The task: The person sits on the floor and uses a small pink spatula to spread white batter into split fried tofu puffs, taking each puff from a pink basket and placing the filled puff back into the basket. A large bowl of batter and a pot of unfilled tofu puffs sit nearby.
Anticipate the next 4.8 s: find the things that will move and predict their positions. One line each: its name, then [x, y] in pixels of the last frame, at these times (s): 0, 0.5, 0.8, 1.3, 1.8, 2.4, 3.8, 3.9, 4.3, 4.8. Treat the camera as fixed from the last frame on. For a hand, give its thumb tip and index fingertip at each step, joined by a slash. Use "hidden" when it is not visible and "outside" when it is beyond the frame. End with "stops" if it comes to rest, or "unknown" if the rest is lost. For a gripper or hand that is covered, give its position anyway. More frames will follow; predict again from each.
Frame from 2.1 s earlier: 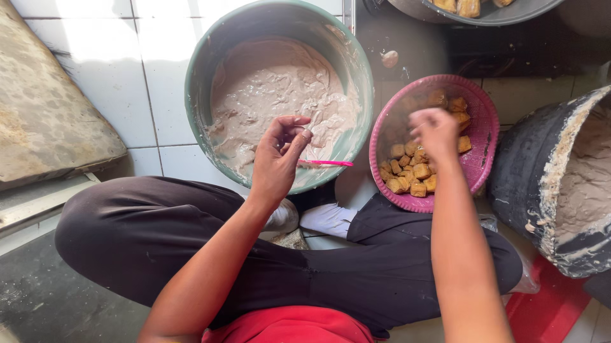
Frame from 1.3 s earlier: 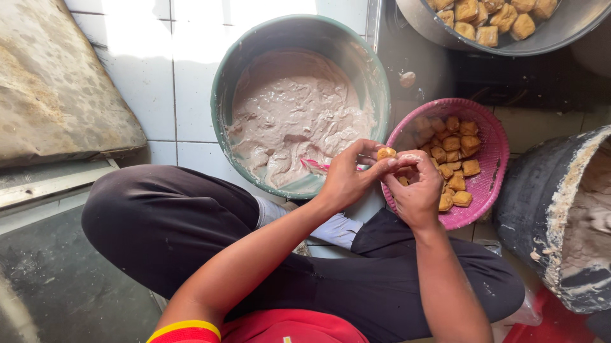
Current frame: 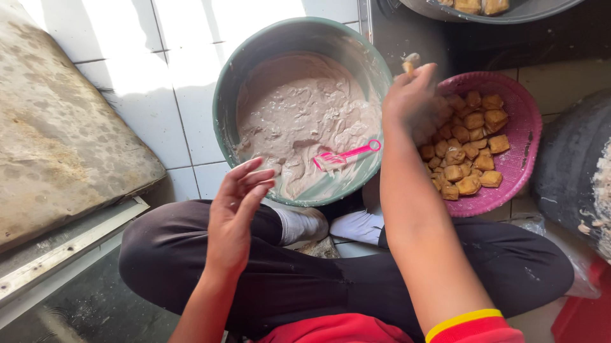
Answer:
fried tofu puff: [409, 67] [400, 74] [409, 80] [408, 75] [409, 69] [375, 106] [342, 206] [342, 209] [335, 230] [365, 168]
small lump of batter: [413, 58] [413, 58] [413, 58] [412, 61] [415, 61] [381, 96] hidden hidden hidden hidden
left hand: [260, 188]/[259, 160] [225, 255]/[220, 219] [138, 273]/[123, 255] [170, 277]/[145, 249] [182, 275]/[163, 247] [292, 230]/[278, 195] [336, 213]/[339, 195] [342, 216]/[340, 199] [336, 236]/[336, 220] [343, 230]/[326, 176]
right hand: [407, 75]/[416, 74] [408, 66]/[408, 74] [415, 67]/[410, 70] [420, 65]/[419, 65] [420, 63]/[425, 59] [391, 106]/[383, 88] [337, 255]/[336, 210] [340, 245]/[341, 202] [357, 214]/[361, 180] [360, 179]/[362, 163]

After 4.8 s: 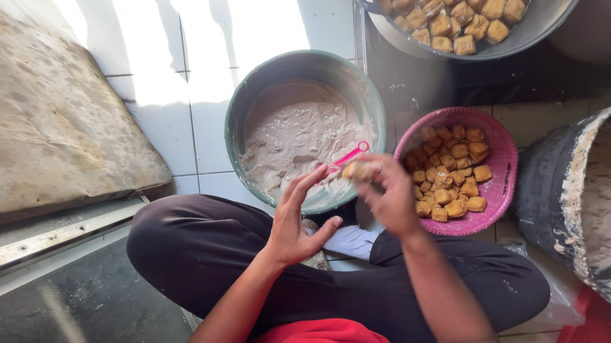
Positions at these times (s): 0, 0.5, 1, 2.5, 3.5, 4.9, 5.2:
small pink spatula: [347, 157] [347, 157] [347, 157] [333, 173] [358, 149] [357, 165] [360, 161]
fried tofu puff: hidden hidden hidden [261, 159] [319, 167] [325, 161] [334, 161]
left hand: [336, 220]/[324, 169] [302, 189]/[305, 182] [322, 182]/[326, 165] [259, 159]/[257, 148] [318, 164]/[312, 161] [323, 169]/[324, 142] [334, 178]/[327, 142]
right hand: [354, 182]/[355, 167] [444, 107]/[446, 98] [415, 174]/[417, 168] [350, 162]/[353, 163] [359, 187]/[358, 182] [373, 178]/[375, 173] [376, 176]/[379, 169]

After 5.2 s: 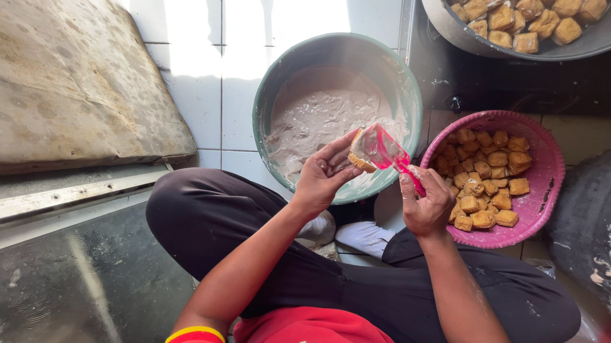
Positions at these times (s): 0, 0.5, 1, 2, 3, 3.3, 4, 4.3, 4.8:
small pink spatula: [390, 155] [386, 159] [378, 169] [512, 155] [355, 178] stops
fried tofu puff: [362, 152] [335, 138] [342, 156] hidden hidden hidden hidden hidden hidden
left hand: [359, 170]/[356, 131] [342, 148]/[337, 130] [346, 164]/[345, 148] [421, 92]/[425, 80] [284, 115]/[299, 99] [294, 121]/[310, 108] [296, 123]/[313, 110] [300, 129]/[317, 114] [329, 150]/[345, 135]
right hand: [403, 173]/[408, 167] [404, 177]/[414, 169] [397, 189]/[394, 184] [505, 189]/[463, 177] [459, 86]/[436, 95] [471, 98]/[446, 99] [458, 83]/[447, 93] [476, 124]/[472, 123] [471, 182]/[476, 175]

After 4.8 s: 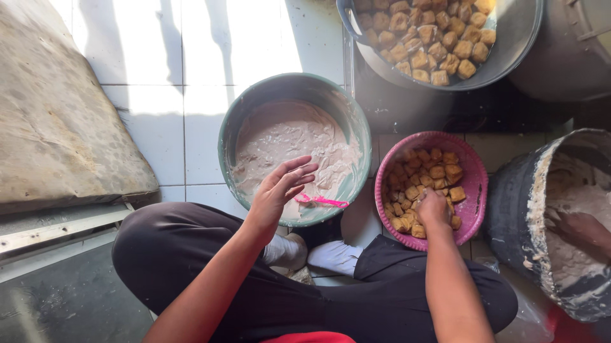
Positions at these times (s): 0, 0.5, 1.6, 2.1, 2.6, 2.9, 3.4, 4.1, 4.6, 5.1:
small pink spatula: [321, 201] hidden [290, 208] [331, 178] [352, 167] [355, 167] [332, 179] [337, 184] [329, 181] [348, 173]
fried tofu puff: hidden [335, 196] [258, 159] [289, 181] [330, 202] [334, 202] [314, 168] [312, 175] [307, 176] [331, 196]
left hand: [295, 172]/[308, 159] [342, 203]/[337, 182] [257, 158]/[257, 155] [292, 181]/[288, 176] [328, 199]/[330, 199] [330, 199]/[333, 201] [313, 184]/[308, 167] [317, 185]/[313, 170] [309, 183]/[304, 172] [333, 207]/[329, 195]
right hand: [420, 194]/[423, 188] [340, 196]/[350, 181] [303, 205]/[300, 205] [336, 208]/[334, 204] [344, 202]/[342, 195] [341, 198]/[342, 196] [344, 198]/[331, 200] [346, 198]/[348, 190] [344, 199]/[335, 200] [328, 210]/[328, 197]

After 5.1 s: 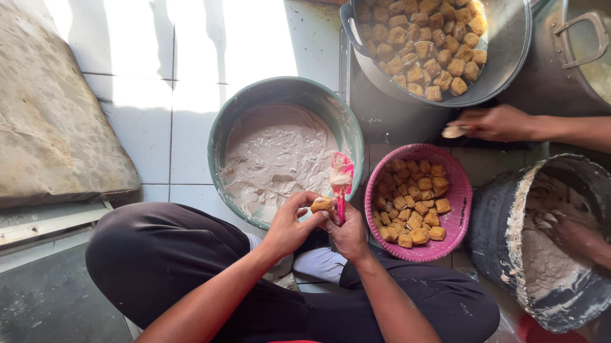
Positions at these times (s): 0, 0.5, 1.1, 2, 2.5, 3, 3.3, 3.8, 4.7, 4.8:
small pink spatula: [341, 181] [341, 182] [342, 182] [326, 200] [318, 209] stops
fried tofu puff: [323, 204] [323, 205] [323, 206] [395, 103] hidden hidden hidden hidden hidden hidden
left hand: [324, 215]/[320, 203] [326, 216]/[322, 203] [326, 216]/[322, 202] [401, 115]/[392, 104] [294, 174]/[297, 148] [239, 163]/[235, 139] [249, 170]/[246, 146] [252, 172]/[251, 149] [294, 202]/[298, 182] [302, 201]/[308, 180]
right hand: [319, 217]/[319, 204] [320, 217]/[320, 205] [322, 214]/[321, 203] [325, 218]/[327, 208] [398, 125]/[376, 123] [392, 138]/[390, 136] [401, 138]/[389, 137] [399, 133]/[384, 137] [407, 194]/[418, 188] [406, 190]/[415, 187]

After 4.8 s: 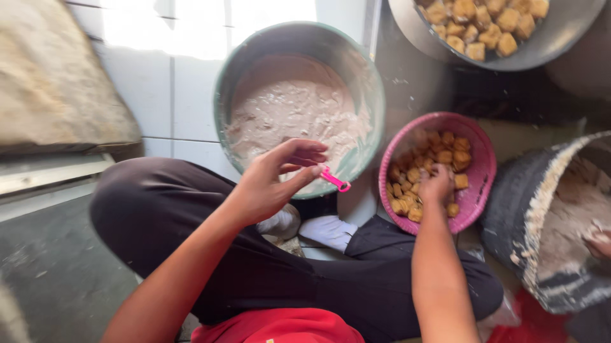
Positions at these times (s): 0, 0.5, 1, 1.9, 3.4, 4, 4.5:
small pink spatula: [330, 177] [330, 177] [319, 169] [337, 145] [340, 154] [351, 165] [335, 181]
fried tofu puff: hidden [324, 161] [270, 124] [305, 170] [319, 154] [320, 156] [303, 149]
left hand: [315, 169]/[323, 146] [322, 156]/[330, 149] [263, 126]/[269, 121] [315, 158]/[302, 177] [322, 160]/[324, 140] [332, 165]/[324, 145] [299, 153]/[305, 124]
right hand: [422, 162]/[434, 159] [337, 170]/[337, 167] [337, 177]/[336, 168] [337, 185]/[334, 176] [355, 172]/[353, 177] [360, 180]/[368, 180] [353, 193]/[363, 191]

